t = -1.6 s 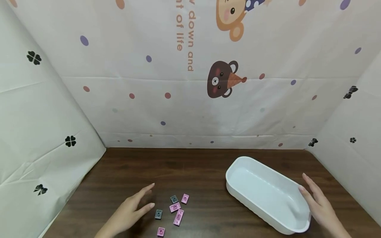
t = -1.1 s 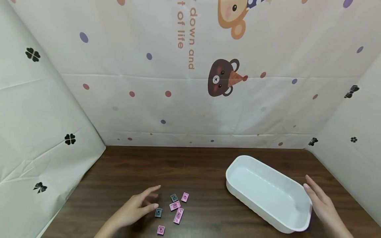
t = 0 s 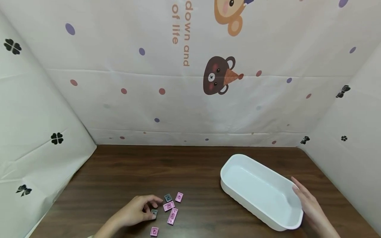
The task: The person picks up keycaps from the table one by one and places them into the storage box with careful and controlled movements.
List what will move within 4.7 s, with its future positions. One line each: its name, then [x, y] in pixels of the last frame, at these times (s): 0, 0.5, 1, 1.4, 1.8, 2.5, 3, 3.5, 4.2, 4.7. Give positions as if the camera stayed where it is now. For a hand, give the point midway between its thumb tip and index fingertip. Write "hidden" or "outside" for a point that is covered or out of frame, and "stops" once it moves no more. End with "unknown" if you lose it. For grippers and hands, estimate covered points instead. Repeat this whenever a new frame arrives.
dark gray keycap: [154, 214] [154, 214] [154, 212] [153, 210] [155, 208] [166, 200] [179, 195] [192, 190] [207, 186] [216, 182]
white plastic storage box: [262, 192] [262, 192] [259, 193] [257, 193] [255, 193] [251, 194] [247, 195] [244, 196] [240, 196] hidden
left hand: [160, 212] [159, 217] [158, 216] [157, 214] [158, 211] [171, 203] [182, 197] [196, 193] [211, 189] [221, 184]
right hand: [297, 184] [294, 183] [293, 184] [290, 186] [287, 185] [283, 186] [279, 186] [276, 187] [272, 187] unknown

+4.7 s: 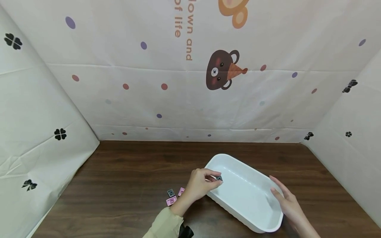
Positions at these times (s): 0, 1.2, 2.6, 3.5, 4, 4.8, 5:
dark gray keycap: [218, 178] [233, 179] hidden [234, 192] stops
left hand: [223, 181] [238, 181] [240, 192] [234, 183] [226, 183] [208, 183] [205, 183]

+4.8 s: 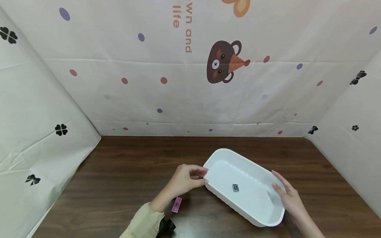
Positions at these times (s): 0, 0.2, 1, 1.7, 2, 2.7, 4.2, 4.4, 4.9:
pink rectangular keycap: [172, 195] [172, 195] [172, 195] [172, 195] [172, 195] [174, 195] [174, 193] [175, 191] [179, 187]
left hand: [209, 178] [205, 179] [187, 181] [180, 187] [179, 190] [176, 195] [176, 197] [176, 194] [183, 189]

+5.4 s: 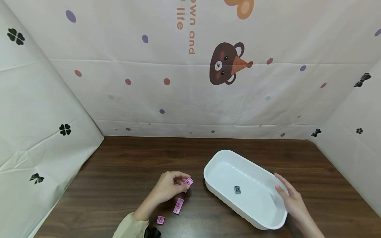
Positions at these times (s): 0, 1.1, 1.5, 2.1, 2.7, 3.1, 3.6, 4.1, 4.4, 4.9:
pink rectangular keycap: [188, 182] [202, 182] [208, 180] [215, 180] [220, 178] [222, 176] [227, 175] [231, 174] [232, 175] [236, 175]
left hand: [189, 184] [205, 184] [211, 183] [218, 183] [222, 181] [225, 179] [230, 177] [234, 177] [236, 177] [239, 177]

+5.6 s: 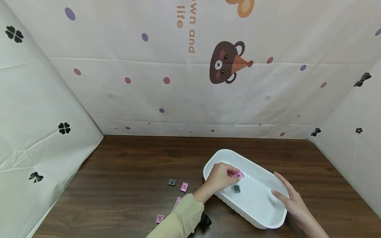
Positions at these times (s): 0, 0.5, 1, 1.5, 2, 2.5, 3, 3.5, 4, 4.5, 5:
left hand: [242, 178] [243, 180] [241, 181] [240, 182] [240, 179] [239, 177] [234, 175] [229, 179] [219, 180] [209, 184] [197, 187]

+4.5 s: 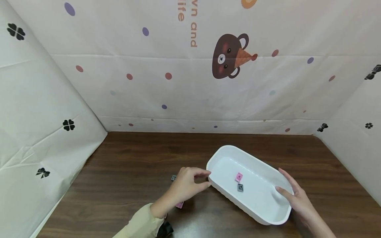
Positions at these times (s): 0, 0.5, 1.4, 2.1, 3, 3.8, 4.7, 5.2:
left hand: [212, 181] [200, 184] [185, 186] [178, 196] [171, 212] [169, 216] [169, 215] [171, 213]

